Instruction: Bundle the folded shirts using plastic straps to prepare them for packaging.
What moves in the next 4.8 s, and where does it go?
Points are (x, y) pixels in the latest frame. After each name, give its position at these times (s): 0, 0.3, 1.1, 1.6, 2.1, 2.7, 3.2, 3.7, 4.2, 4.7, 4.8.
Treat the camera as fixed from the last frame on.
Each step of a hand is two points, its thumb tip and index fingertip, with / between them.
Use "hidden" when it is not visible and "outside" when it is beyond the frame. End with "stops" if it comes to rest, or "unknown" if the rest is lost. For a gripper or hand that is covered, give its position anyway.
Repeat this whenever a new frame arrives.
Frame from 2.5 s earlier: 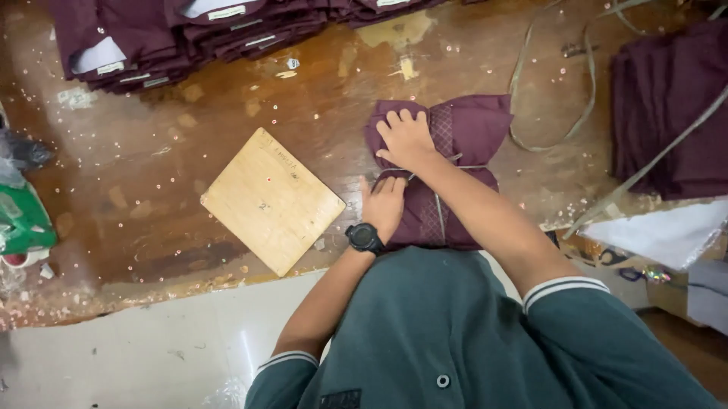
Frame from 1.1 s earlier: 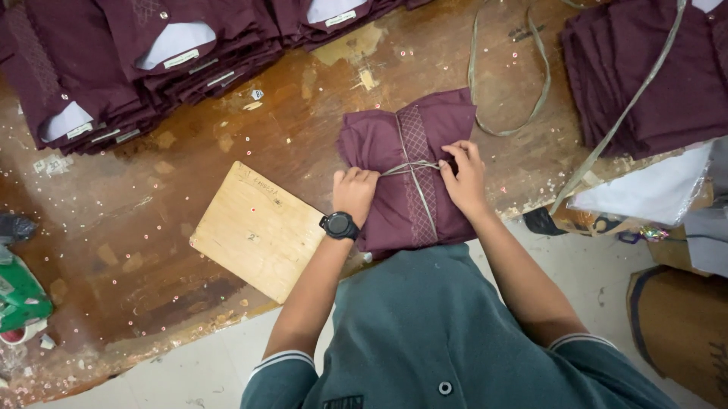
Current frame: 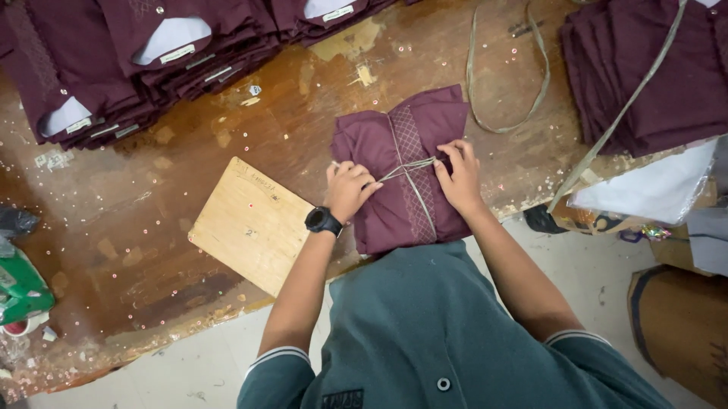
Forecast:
tied bundle of maroon shirts: (403, 172) (402, 171) (403, 131) (393, 148) (391, 151) (390, 166) (386, 179) (394, 169) outside outside outside
left hand: (380, 184)/(373, 186) (370, 179)/(369, 176) (341, 170)/(326, 135) (336, 175)/(329, 165) (362, 183)/(351, 179) (372, 189)/(356, 181) (363, 200)/(352, 191) (370, 189)/(355, 175) (546, 1)/outside outside outside
right hand: (437, 163)/(438, 149) (438, 162)/(439, 148) (457, 132)/(451, 121) (460, 151)/(467, 138) (424, 154)/(440, 134) (410, 175)/(430, 171) (413, 195)/(423, 185) (423, 189)/(426, 178) (589, 63)/(586, 46) outside outside

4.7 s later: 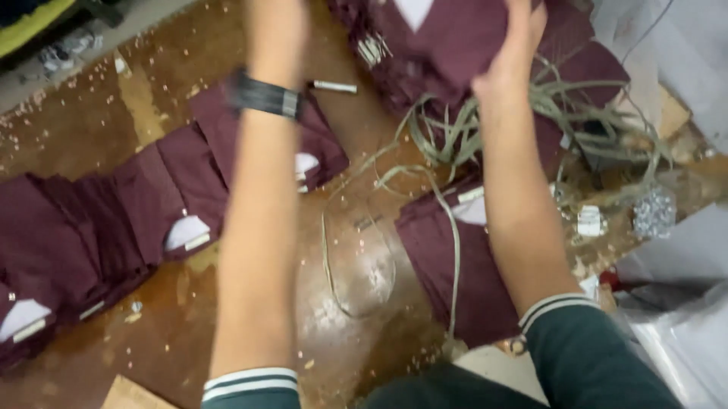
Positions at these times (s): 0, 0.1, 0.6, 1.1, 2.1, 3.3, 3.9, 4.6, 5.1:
tied bundle of maroon shirts: (444, 34) outside outside outside hidden hidden hidden hidden hidden
stack of folded maroon shirts: (461, 267) (461, 267) (461, 267) (461, 267) (461, 267) (477, 266) (408, 363) (248, 381) (249, 373)
olive plastic strap: (353, 315) (353, 315) (353, 315) (353, 315) (353, 315) (353, 315) (353, 315) (353, 315) (375, 308)
left hand: outside outside (433, 63)/(435, 46) (423, 107)/(425, 96) (446, 303)/(417, 275) (441, 280)/(427, 283) (346, 380)/(347, 355) outside/(205, 396) outside
right hand: (511, 1)/outside outside outside outside (533, 276)/(535, 268) (508, 281)/(532, 274) (425, 385)/(445, 356) (243, 400)/(277, 365) (369, 267)/(378, 259)

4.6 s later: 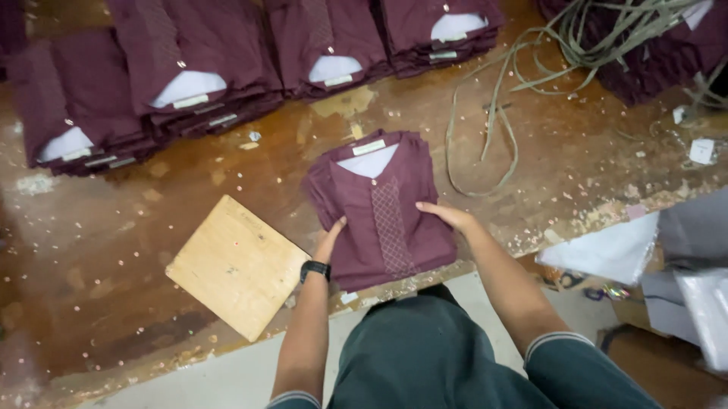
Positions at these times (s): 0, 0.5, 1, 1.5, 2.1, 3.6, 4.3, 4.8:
olive plastic strap: (478, 194) (487, 191) (479, 154) (507, 210) (420, 266) outside (367, 308) (454, 261)
left hand: (349, 210)/(340, 213) (312, 218)/(293, 215) (445, 188)/(445, 183) (479, 229)/(484, 231) (326, 212)/(310, 186) outside (327, 298)/(326, 296) (324, 261)/(321, 260)
right hand: (408, 203)/(417, 198) (505, 141)/(512, 138) (469, 178)/(466, 177) (529, 165)/(507, 159) (523, 167)/(496, 161) (388, 389)/(390, 397) (418, 298)/(417, 297) (458, 252)/(458, 252)

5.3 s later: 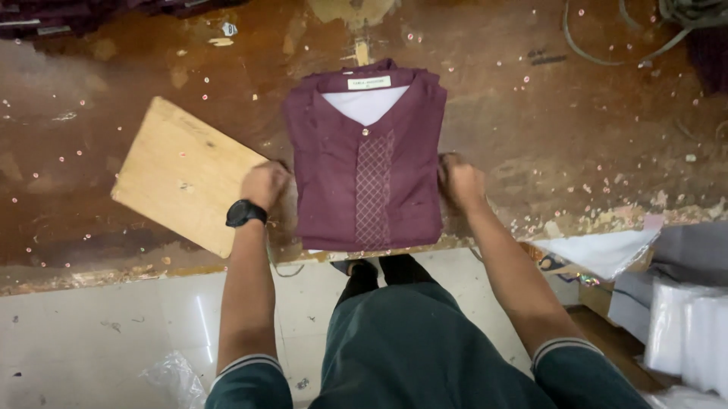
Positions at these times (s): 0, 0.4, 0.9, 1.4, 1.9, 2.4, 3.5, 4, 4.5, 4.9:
olive plastic strap: (441, 168) (443, 155) (444, 191) (470, 200) (406, 247) (257, 122) (430, 168) (366, 151) (350, 171) (357, 171)
square wooden board: (193, 176) (179, 177) stops
left hand: (283, 177)/(281, 175) (270, 164)/(264, 166) (176, 215)/(170, 211) (179, 222)/(175, 208) (328, 224)/(349, 222) (326, 151)/(335, 139) (372, 196)/(397, 157) (338, 159)/(351, 120) (253, 170)/(265, 162) (238, 200)/(240, 193)
right hand: (448, 168)/(451, 163) (464, 151)/(465, 149) (548, 203)/(545, 194) outside (301, 208)/(271, 157) (331, 185)/(327, 171) (548, 58)/(509, 42) (340, 170)/(417, 132) (481, 176)/(475, 171) (494, 185)/(490, 177)

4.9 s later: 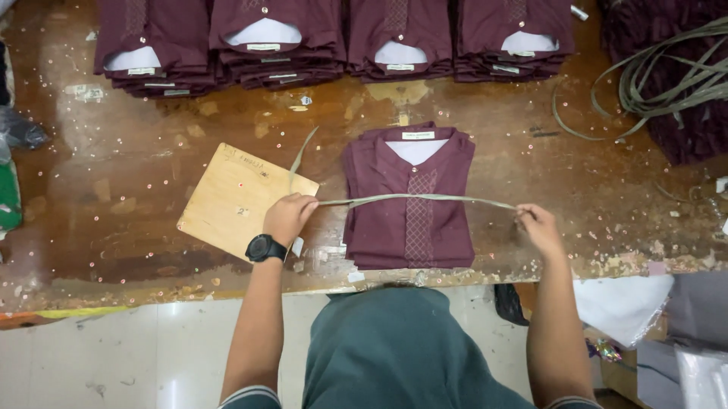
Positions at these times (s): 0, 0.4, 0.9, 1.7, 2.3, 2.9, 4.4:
left hand: (317, 207)/(317, 205) (357, 205)/(358, 183) (372, 199)/(373, 192) (344, 190)/(341, 192) (369, 188)/(368, 191) (360, 197)/(356, 199) (442, 279)/(439, 295)
right hand: (519, 215)/(515, 210) (456, 206)/(454, 190) (472, 201)/(464, 195) (498, 190)/(497, 191) (451, 183)/(451, 186) (474, 191)/(472, 195) (433, 105)/(437, 103)

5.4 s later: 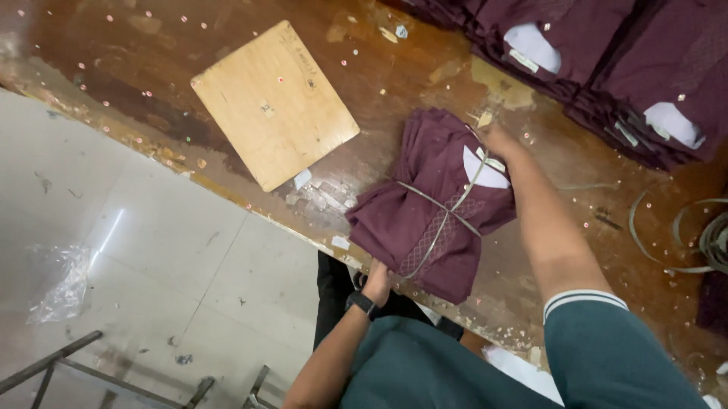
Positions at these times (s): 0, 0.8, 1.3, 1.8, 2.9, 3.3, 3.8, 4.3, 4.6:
olive plastic strap: (448, 210) (437, 213) (442, 214) (466, 212) (448, 236) (442, 228) (443, 221) stops
left hand: (399, 247)/(399, 238) (410, 287)/(424, 276) (387, 311)/(408, 295) (414, 281)/(420, 275) (441, 267)/(423, 266) (427, 249)/(425, 247) (428, 247)/(422, 243) (428, 243)/(419, 242) (428, 241)/(419, 241)
right hand: (472, 133)/(473, 139) (509, 139)/(497, 130) (506, 92)/(500, 85) (461, 220)/(450, 214) (410, 291)/(406, 288) (450, 266)/(441, 270) (475, 187)/(473, 181) (473, 224)/(474, 219) (454, 234)/(457, 223)

